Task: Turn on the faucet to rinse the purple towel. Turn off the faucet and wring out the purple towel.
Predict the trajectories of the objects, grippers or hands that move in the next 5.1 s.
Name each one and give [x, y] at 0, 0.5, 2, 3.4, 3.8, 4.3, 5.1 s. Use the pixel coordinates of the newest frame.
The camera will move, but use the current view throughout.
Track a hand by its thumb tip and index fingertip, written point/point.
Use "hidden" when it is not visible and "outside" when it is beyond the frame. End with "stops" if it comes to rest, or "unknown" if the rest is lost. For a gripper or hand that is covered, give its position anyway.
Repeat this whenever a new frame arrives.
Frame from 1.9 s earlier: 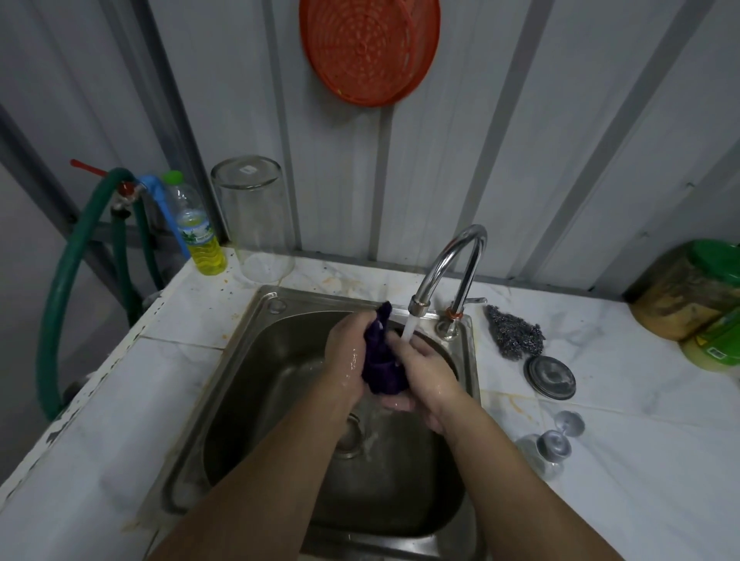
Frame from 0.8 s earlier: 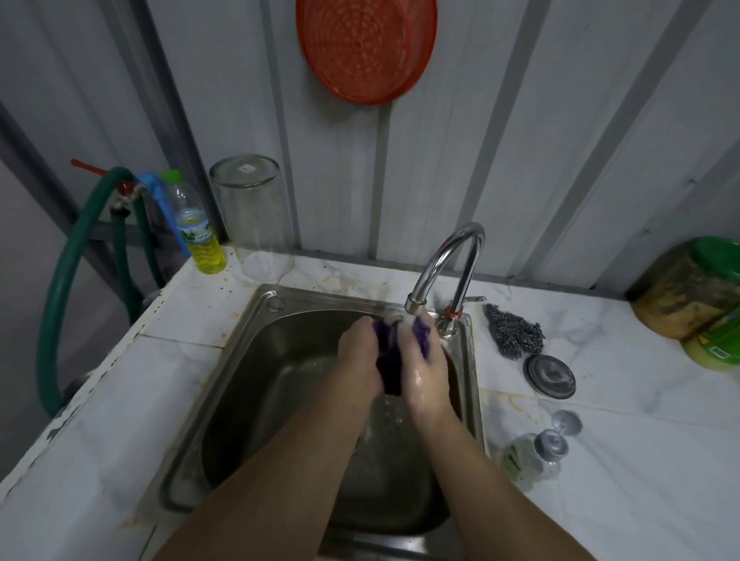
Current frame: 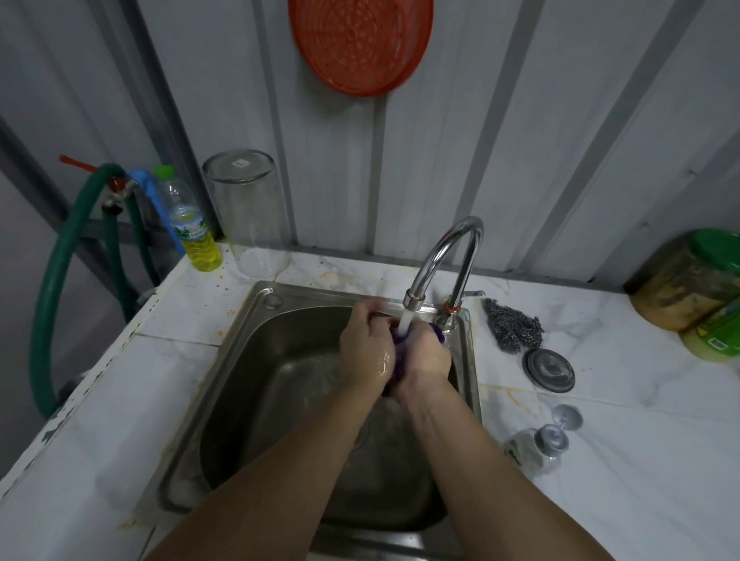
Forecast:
purple towel: [400, 353] [417, 346] [405, 333] [402, 352] [402, 352] [405, 350] [399, 342]
left hand: [376, 312]/[392, 302] [391, 308]/[404, 318] [394, 325]/[406, 322] [373, 312]/[391, 334] [401, 322]/[408, 328] [402, 332]/[410, 328] [386, 323]/[386, 320]
right hand: [404, 321]/[395, 322] [410, 344]/[413, 327] [417, 310]/[404, 317] [423, 326]/[406, 322] [484, 279]/[468, 293] [489, 267]/[483, 286] [476, 269]/[469, 280]

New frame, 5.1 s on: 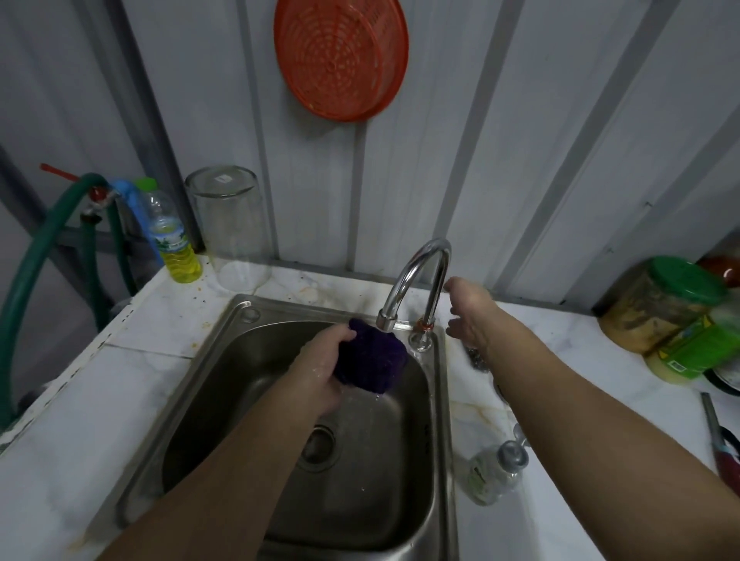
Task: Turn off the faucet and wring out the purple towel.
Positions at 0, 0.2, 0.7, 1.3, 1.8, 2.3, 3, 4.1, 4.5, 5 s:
purple towel: [370, 357] [359, 357] [347, 382] [354, 359] [347, 385] [341, 409] [345, 400] [336, 399] [344, 388] [334, 443]
left hand: [358, 338]/[359, 335] [340, 342]/[352, 339] [363, 405]/[355, 404] [353, 410]/[345, 396] [331, 338]/[348, 362] [347, 339]/[345, 364] [360, 376]/[366, 400] [340, 375]/[347, 388] [329, 384]/[335, 364] [324, 391]/[328, 386]
right hand: [447, 287]/[441, 298] [422, 320]/[413, 324] [340, 360]/[338, 347] [333, 352]/[339, 353] [356, 367]/[355, 355] [342, 357]/[329, 360] [366, 350]/[351, 342] [384, 350]/[366, 375] [366, 357]/[349, 362] [346, 423]/[357, 409]

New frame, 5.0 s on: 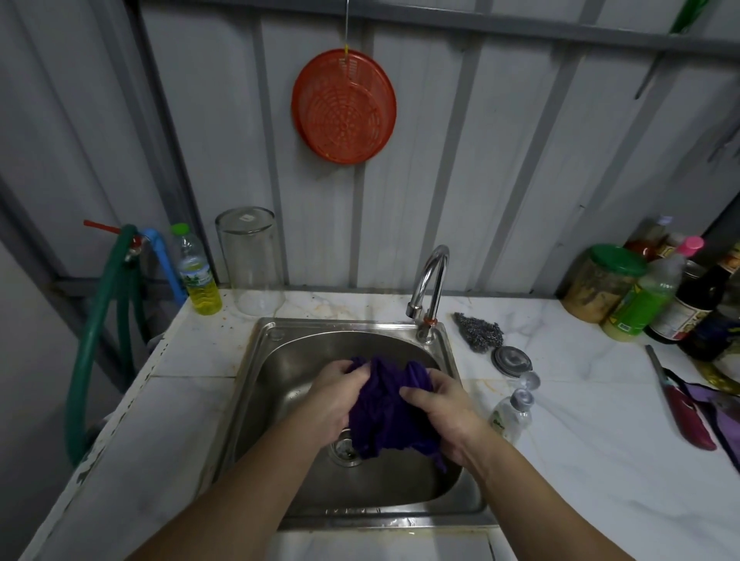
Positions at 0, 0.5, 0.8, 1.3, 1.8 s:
purple towel: [391, 409] [432, 441] [470, 470] [486, 526] [487, 525]
left hand: [376, 371]/[377, 367] [409, 415]/[410, 388] [451, 481]/[429, 419] [460, 524]/[443, 486] [463, 528]/[444, 487]
right hand: [398, 392]/[402, 382] [438, 428]/[434, 401] [488, 470]/[471, 440] [492, 514]/[498, 504] [494, 512]/[498, 507]

